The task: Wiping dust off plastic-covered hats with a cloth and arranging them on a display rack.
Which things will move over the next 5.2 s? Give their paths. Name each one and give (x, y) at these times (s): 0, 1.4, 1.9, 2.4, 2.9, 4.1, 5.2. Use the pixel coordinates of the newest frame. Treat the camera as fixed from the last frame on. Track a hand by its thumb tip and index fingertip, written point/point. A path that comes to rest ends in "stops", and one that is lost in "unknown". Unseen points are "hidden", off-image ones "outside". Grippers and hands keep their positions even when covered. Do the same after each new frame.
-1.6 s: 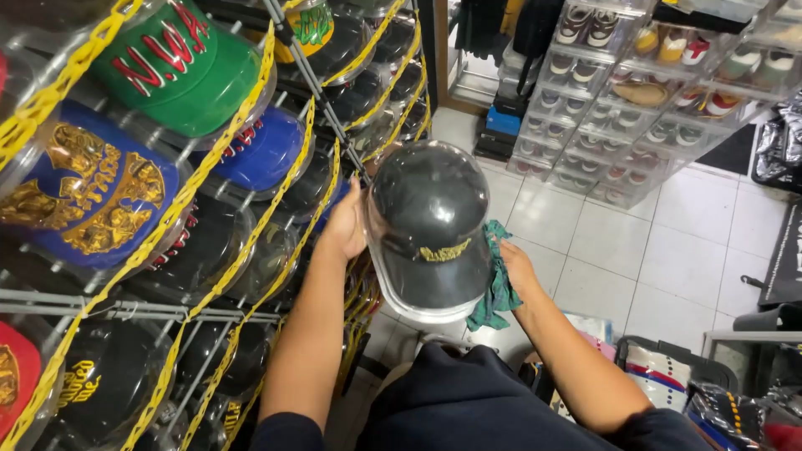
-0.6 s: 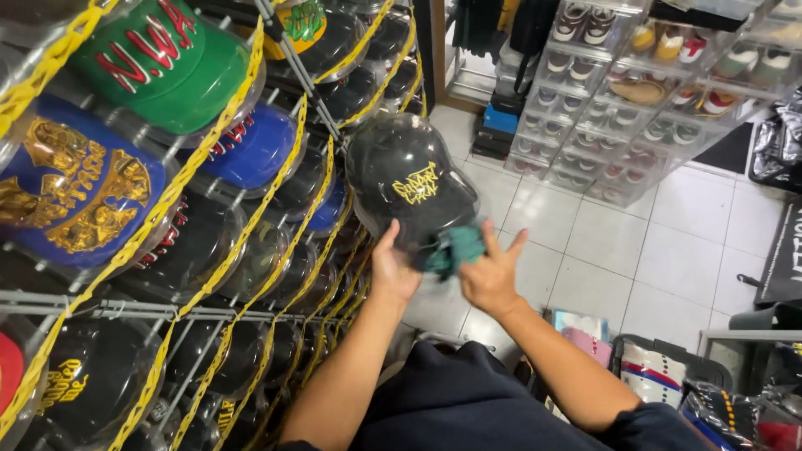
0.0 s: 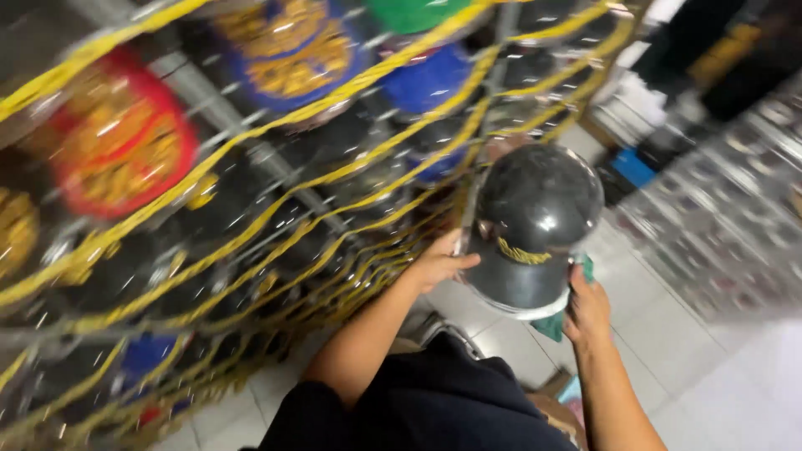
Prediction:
black cap with gold lettering in clear cover: (529, 228) (273, 257) (261, 256) (243, 251) (257, 253) (259, 242) (259, 242)
green checked cloth: (559, 311) (335, 290) (325, 283) (304, 267) (315, 272) (330, 276) (392, 277)
left hand: (487, 262)/(471, 223) (273, 263)/(271, 265) (260, 293)/(267, 291) (262, 301)/(265, 297) (267, 268)/(275, 272) (257, 279)/(257, 280) (363, 290)/(361, 283)
right hand: (579, 269)/(563, 273) (312, 255)/(334, 250) (303, 252)/(322, 246) (276, 227)/(308, 230) (290, 237)/(301, 240) (319, 256)/(326, 251) (386, 262)/(395, 279)

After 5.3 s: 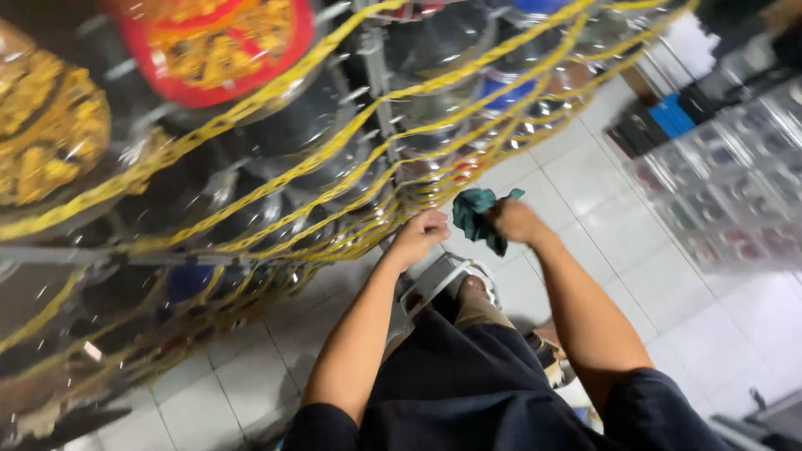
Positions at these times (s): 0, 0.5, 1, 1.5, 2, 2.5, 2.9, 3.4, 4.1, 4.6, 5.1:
green checked cloth: (479, 215) (620, 321) (562, 262) (543, 225) (536, 220) (488, 203) (465, 218) (463, 237) (465, 248) (484, 245) (485, 252)
left hand: (449, 234)/(446, 218) (434, 235)/(431, 223) (536, 257)/(563, 203) (522, 238)/(513, 230) (502, 237)/(495, 231) (493, 226)/(493, 212) (473, 230)/(475, 212) (454, 231)/(447, 208) (441, 258)/(433, 243) (460, 266)/(452, 252) (454, 254)/(446, 239)
right hand: (494, 218)/(500, 221) (653, 303)/(652, 315) (617, 247)/(587, 266) (565, 216)/(601, 208) (554, 223)/(581, 187) (513, 185)/(489, 195) (477, 209)/(469, 215) (456, 233)/(462, 226) (485, 228)/(482, 232) (498, 228)/(494, 232) (503, 227)/(497, 228)

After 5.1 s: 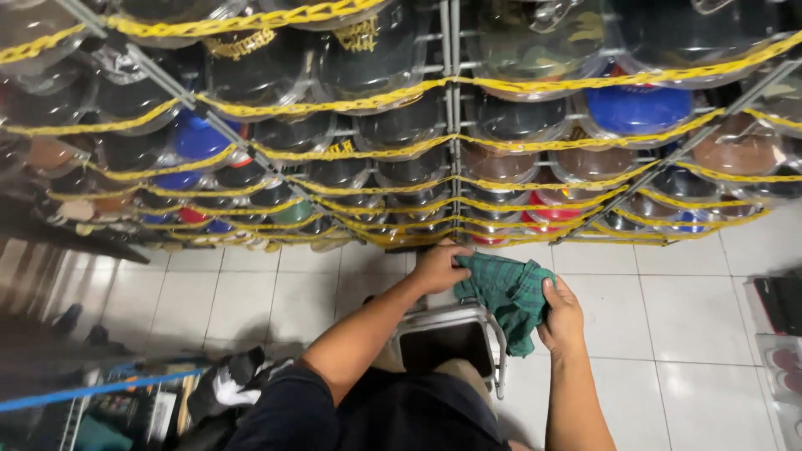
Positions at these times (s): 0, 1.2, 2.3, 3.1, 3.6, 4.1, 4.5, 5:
green checked cloth: (506, 293) (392, 261) (405, 261) (456, 288) (459, 303) (433, 299) (394, 244) (387, 277)
white step ladder: (451, 346) (454, 345) (559, 361) (572, 375) stops
camouflage cap in clear cover: (296, 132) (296, 132) (296, 132) (296, 132) (296, 132) (280, 129) (309, 159) (346, 209)
left hand: (469, 274)/(470, 255) (378, 239)/(389, 235) (399, 247)/(406, 249) (381, 178)/(372, 150) (369, 189)/(361, 167) (295, 154)/(306, 143) (323, 213)/(320, 198) (328, 278)/(339, 254)
right hand: (544, 276)/(536, 273) (401, 332)/(407, 341) (528, 337)/(532, 340) (474, 275)/(473, 273) (487, 303)/(488, 301) (462, 290)/(457, 304) (415, 246)/(409, 229) (413, 235)/(433, 220)

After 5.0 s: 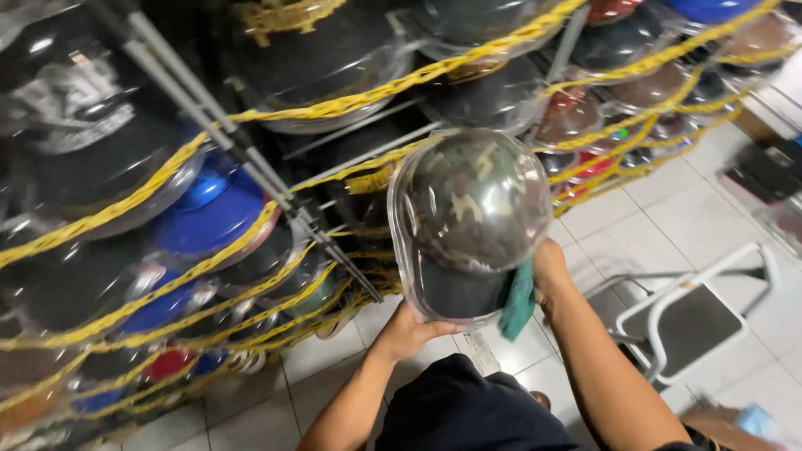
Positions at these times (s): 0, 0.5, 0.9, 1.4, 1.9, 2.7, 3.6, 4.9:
green checked cloth: (519, 298) (626, 311) (700, 293) (768, 331) (712, 238) (717, 223) (767, 296) (739, 328)
camouflage cap in clear cover: (470, 223) (562, 264) (648, 327) (711, 276) (709, 306) (726, 231) (752, 239) (739, 220)
left hand: (460, 333)/(459, 294) (522, 196)/(530, 200) (675, 251)/(667, 269) (691, 209)/(694, 222) (690, 273)/(703, 265) (690, 235)/(698, 219) (670, 215)/(706, 232) (665, 217)/(711, 221)
right hand: (527, 233)/(546, 203) (615, 269)/(623, 258) (692, 274)/(690, 276) (697, 300)/(692, 290) (700, 234)/(703, 229) (668, 270)/(687, 231) (792, 257)/(775, 254) (775, 296)/(762, 290)

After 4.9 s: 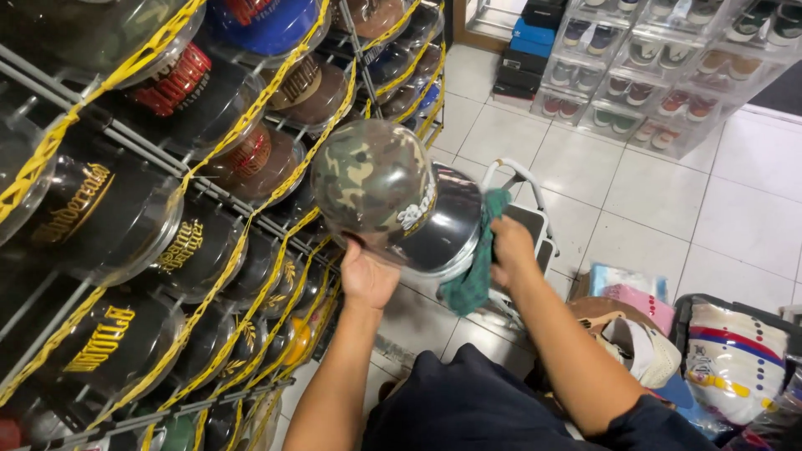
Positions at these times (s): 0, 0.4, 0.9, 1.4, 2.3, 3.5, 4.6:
green checked cloth: (479, 261) (472, 208) (448, 196) (481, 244) (415, 183) (438, 168) (499, 207)
camouflage cap in clear cover: (395, 198) (402, 223) (421, 277) (417, 248) (383, 218) (405, 229) (438, 231)
left hand: (347, 227)/(376, 211) (333, 228)/(359, 214) (365, 224)/(376, 220) (346, 223)/(354, 217) (376, 229)/(368, 211) (385, 234)/(380, 210) (382, 213)/(390, 204)
right hand: (482, 222)/(477, 220) (460, 199)/(458, 206) (449, 182)/(446, 184) (475, 225)/(466, 227) (413, 217)/(410, 201) (433, 200)/(436, 181) (491, 187)/(484, 171)

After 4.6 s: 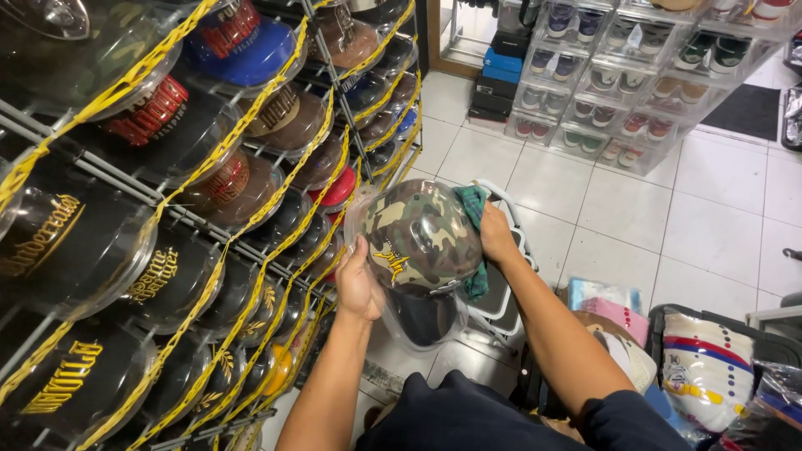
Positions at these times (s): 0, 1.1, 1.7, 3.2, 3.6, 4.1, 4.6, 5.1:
green checked cloth: (475, 225) (491, 192) (472, 267) (449, 286) (540, 230) (473, 314) (506, 243) (513, 260)
camouflage cap in clear cover: (416, 251) (409, 219) (391, 216) (442, 257) (463, 236) (469, 248) (447, 252) (435, 282)
left hand: (360, 235)/(368, 226) (357, 225)/(362, 199) (310, 209)/(280, 188) (411, 299)/(381, 251) (414, 314)/(415, 265) (426, 314)/(419, 272) (418, 326)/(427, 288) (374, 252)/(386, 250)
right hand: (467, 206)/(460, 191) (468, 236)/(462, 218) (475, 260)/(461, 240) (431, 297)/(444, 300) (451, 250)/(453, 252) (458, 282)/(453, 275) (479, 277)/(473, 270) (490, 272)/(485, 263)

